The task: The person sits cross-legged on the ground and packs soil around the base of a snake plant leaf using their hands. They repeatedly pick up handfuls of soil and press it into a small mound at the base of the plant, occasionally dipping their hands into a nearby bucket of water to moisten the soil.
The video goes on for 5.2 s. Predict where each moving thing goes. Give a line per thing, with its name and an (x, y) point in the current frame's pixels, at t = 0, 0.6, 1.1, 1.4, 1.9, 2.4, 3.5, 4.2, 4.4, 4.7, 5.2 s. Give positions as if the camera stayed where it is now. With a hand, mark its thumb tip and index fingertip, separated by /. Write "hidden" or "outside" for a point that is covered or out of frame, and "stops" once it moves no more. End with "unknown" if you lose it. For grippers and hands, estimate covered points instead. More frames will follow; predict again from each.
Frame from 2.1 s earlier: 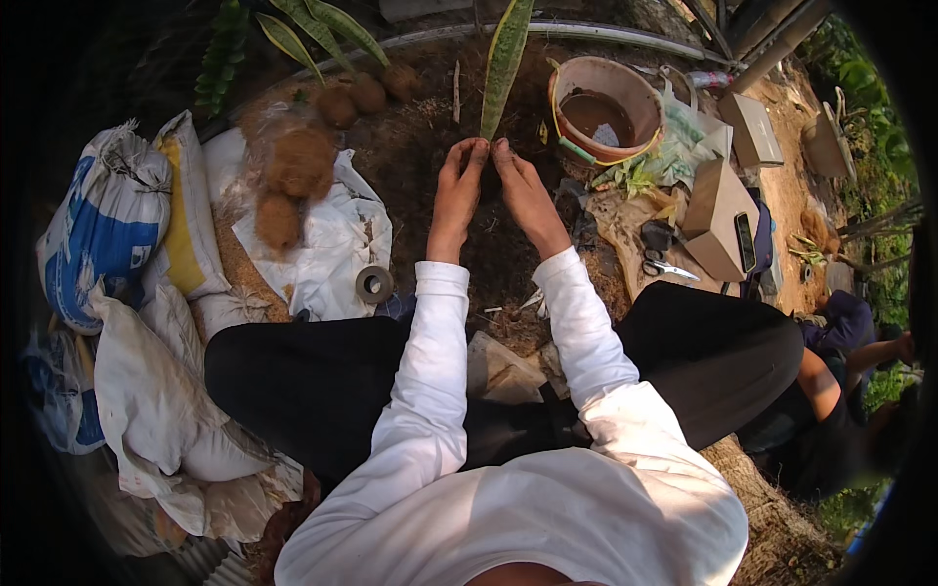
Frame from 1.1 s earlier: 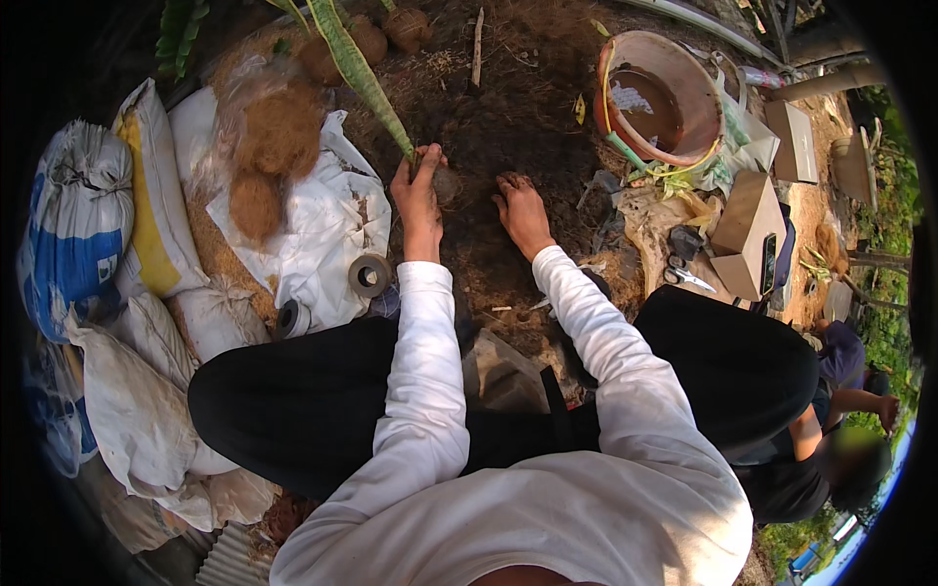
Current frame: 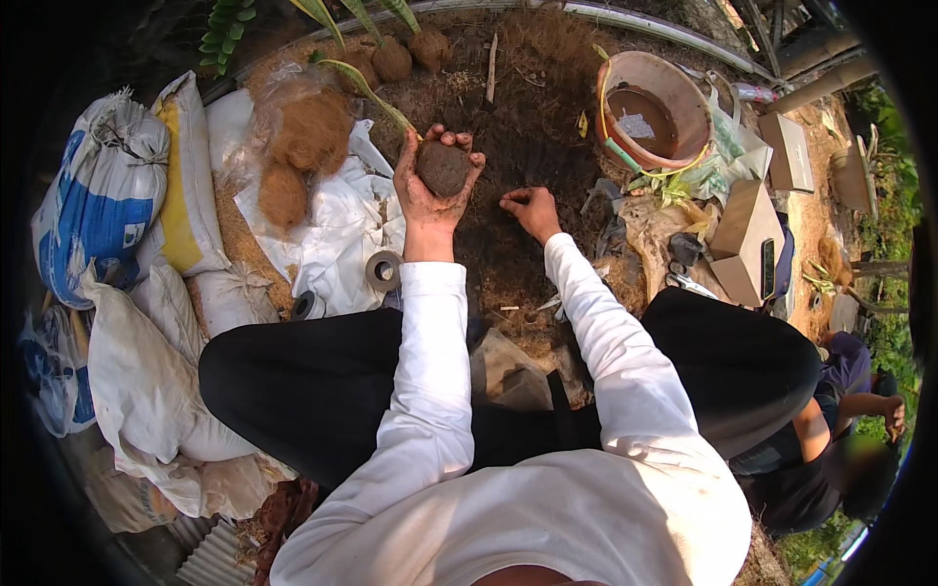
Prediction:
snake plant leaf with soil ball: (441, 167) (471, 174) (466, 175) (471, 179) (476, 182) (448, 171) (442, 174) (435, 180) (446, 183) (442, 183) (439, 187)
left hand: (404, 130)/(435, 131) (430, 127)/(458, 130) (439, 126)/(440, 135) (444, 128)/(453, 133) (452, 131)/(458, 135) (419, 128)/(419, 130) (403, 139)/(412, 141) (408, 135)/(417, 117) (430, 144)/(426, 122) (432, 144)/(424, 121) (414, 157)/(412, 112)
right hand: (506, 206)/(511, 198) (519, 171)/(518, 152) (511, 200)/(499, 173) (509, 186)/(511, 169) (551, 159)/(544, 136) (479, 214)/(490, 154) (461, 231)/(475, 160) (449, 245)/(469, 168) (459, 236)/(472, 167) (439, 251)/(454, 178) (455, 234)/(477, 162)

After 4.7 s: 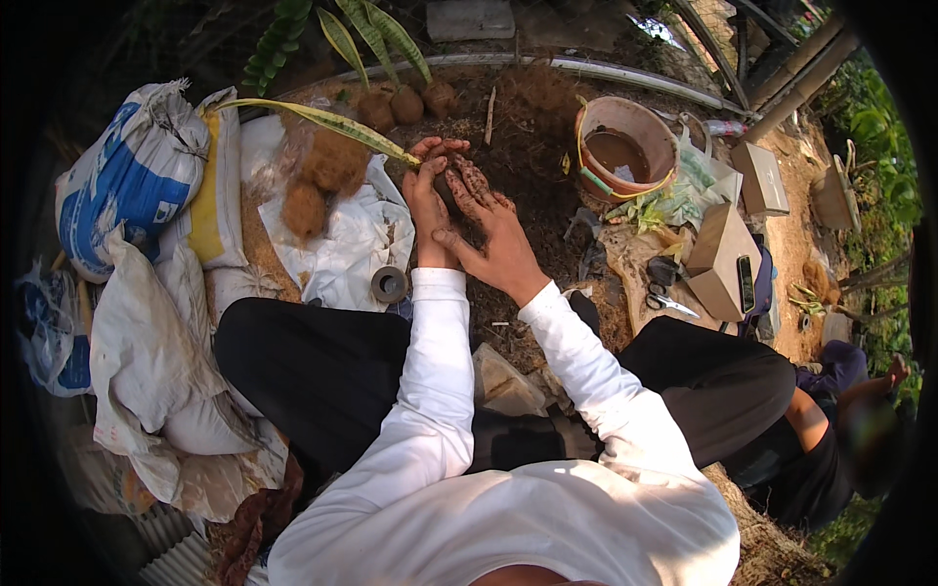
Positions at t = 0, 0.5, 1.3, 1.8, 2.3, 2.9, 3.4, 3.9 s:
snake plant leaf with soil ball: (446, 188) (443, 192) (436, 196) (496, 187) (544, 180) (562, 194) (578, 192) (582, 185)
left hand: (439, 160)/(434, 143) (426, 167)/(426, 134) (427, 171)/(436, 130) (478, 136)/(484, 140) (530, 157)/(543, 148) (526, 143)/(524, 129) (581, 184)/(548, 137) (587, 200)/(561, 148)
right hand: (441, 235)/(455, 182) (453, 219)/(473, 169) (445, 235)/(452, 186) (521, 168)/(494, 163) (583, 150)/(545, 142) (586, 154)/(573, 164) (597, 154)/(584, 155) (601, 149)/(589, 156)

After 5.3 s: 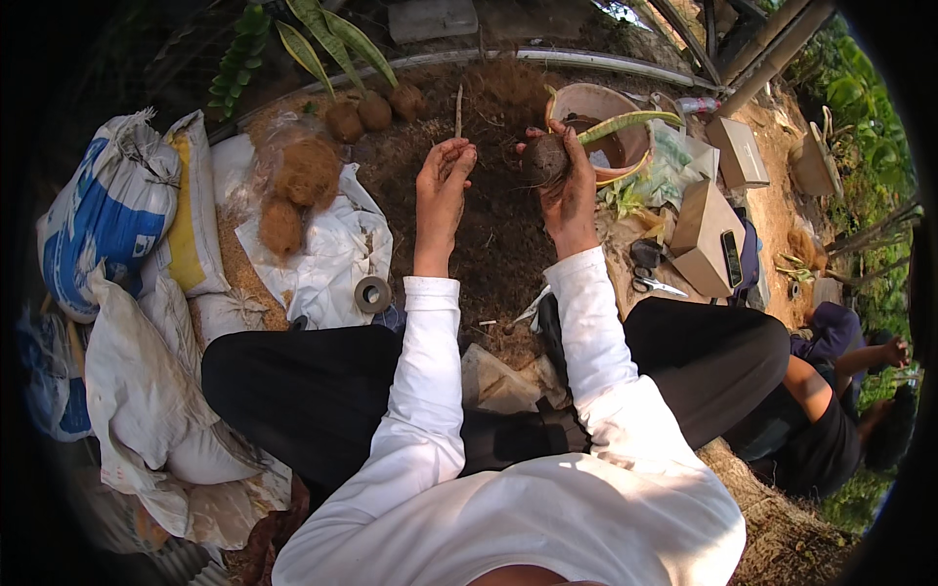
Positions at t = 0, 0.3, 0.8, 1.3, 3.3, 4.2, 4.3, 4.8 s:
snake plant leaf with soil ball: (545, 158) (553, 172) (557, 176) (550, 179) (538, 175) (524, 185) (533, 182) (519, 186)
left hand: (471, 153)/(467, 144) (427, 201)/(427, 197) (473, 225)/(474, 219) (469, 240)/(468, 240) (515, 132)/(517, 116) (463, 128)/(483, 124) (479, 126)/(489, 121) (494, 120)/(484, 110)
right hand: (572, 133)/(550, 127) (568, 140)/(557, 138) (569, 147)/(563, 146) (562, 150)/(555, 152) (554, 144)/(541, 146) (546, 148)/(526, 147) (546, 149)/(528, 150) (531, 149)/(522, 150)

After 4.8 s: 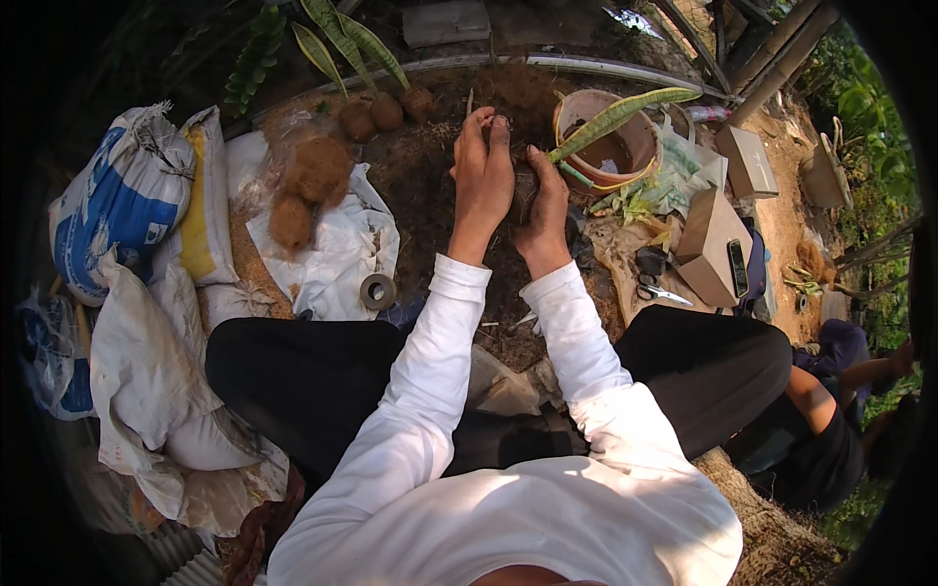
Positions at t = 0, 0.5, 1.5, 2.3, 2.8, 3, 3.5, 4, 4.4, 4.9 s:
snake plant leaf with soil ball: (523, 186) (521, 185) (522, 184) (561, 176) (526, 177) (531, 176) (513, 182) (521, 190) (505, 189) (513, 185)
left hand: (500, 121)/(491, 111) (480, 112)/(483, 108) (494, 129)/(494, 115) (531, 155)/(522, 144) (488, 131)/(503, 121) (503, 136)/(524, 129) (474, 117)/(500, 117) (484, 129)/(498, 125) (450, 134)/(483, 134) (472, 139)/(479, 128)
right hand: (536, 150)/(528, 151) (542, 146)/(528, 153) (536, 148)/(521, 156) (589, 138)/(567, 147) (554, 142)/(526, 144) (552, 144)/(536, 146) (545, 140)/(523, 151) (538, 142)/(522, 157) (543, 142)/(496, 156) (534, 145)/(503, 162)

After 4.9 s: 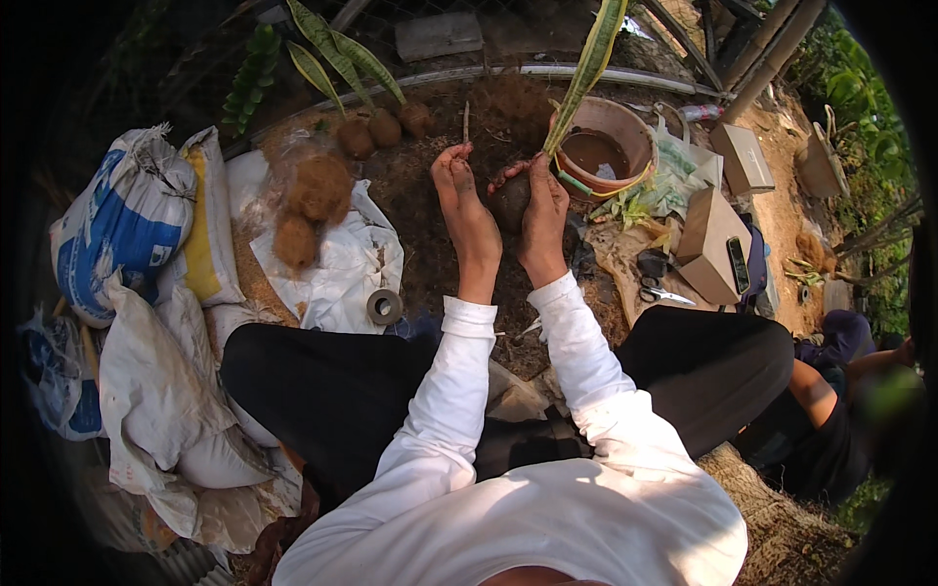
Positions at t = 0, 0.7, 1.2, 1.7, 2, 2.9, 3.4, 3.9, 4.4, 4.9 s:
snake plant leaf with soil ball: (513, 199) (498, 191) (459, 230) (436, 224) (435, 222) (428, 227) (433, 232) (435, 223) stops
left hand: (471, 157)/(477, 144) (484, 174)/(491, 170) (461, 209)/(458, 211) (432, 206)/(430, 207) (431, 202)/(428, 204) (424, 206)/(422, 208) (428, 212)/(424, 214) (429, 203)/(427, 206) stops
right hand: (531, 160)/(502, 177) (513, 169)/(492, 180) (568, 147)/(557, 153) (582, 167)/(589, 176) (589, 144)/(591, 153) (508, 251)/(514, 235) (470, 247)/(477, 213) (493, 259)/(492, 243) (468, 292)/(490, 253) (467, 284)/(493, 256)

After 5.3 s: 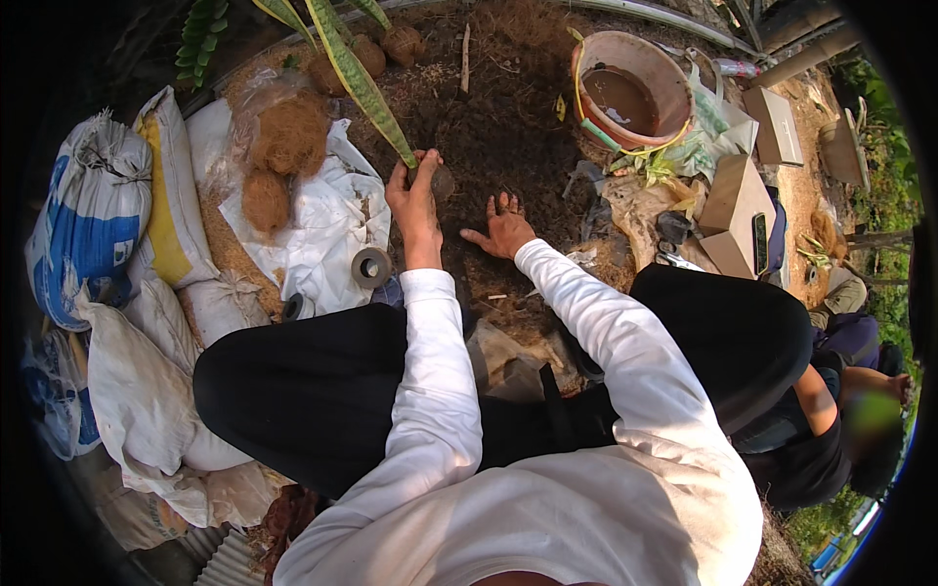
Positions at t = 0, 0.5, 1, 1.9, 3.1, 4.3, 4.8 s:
snake plant leaf with soil ball: (438, 180) (435, 179) (429, 183) (433, 187) (429, 185) (454, 171) (495, 168)
left hand: (432, 154)/(427, 154) (425, 152)/(417, 153) (419, 154)/(414, 154) (426, 161)/(417, 162) (408, 153)/(422, 156) (433, 147)/(461, 140) (481, 151)/(469, 118)
right hand: (462, 235)/(494, 197) (494, 193)/(510, 164) (497, 222)/(497, 195) (471, 232)/(503, 189) (525, 150)/(508, 160) (506, 130)/(498, 128) (502, 138)/(478, 148)

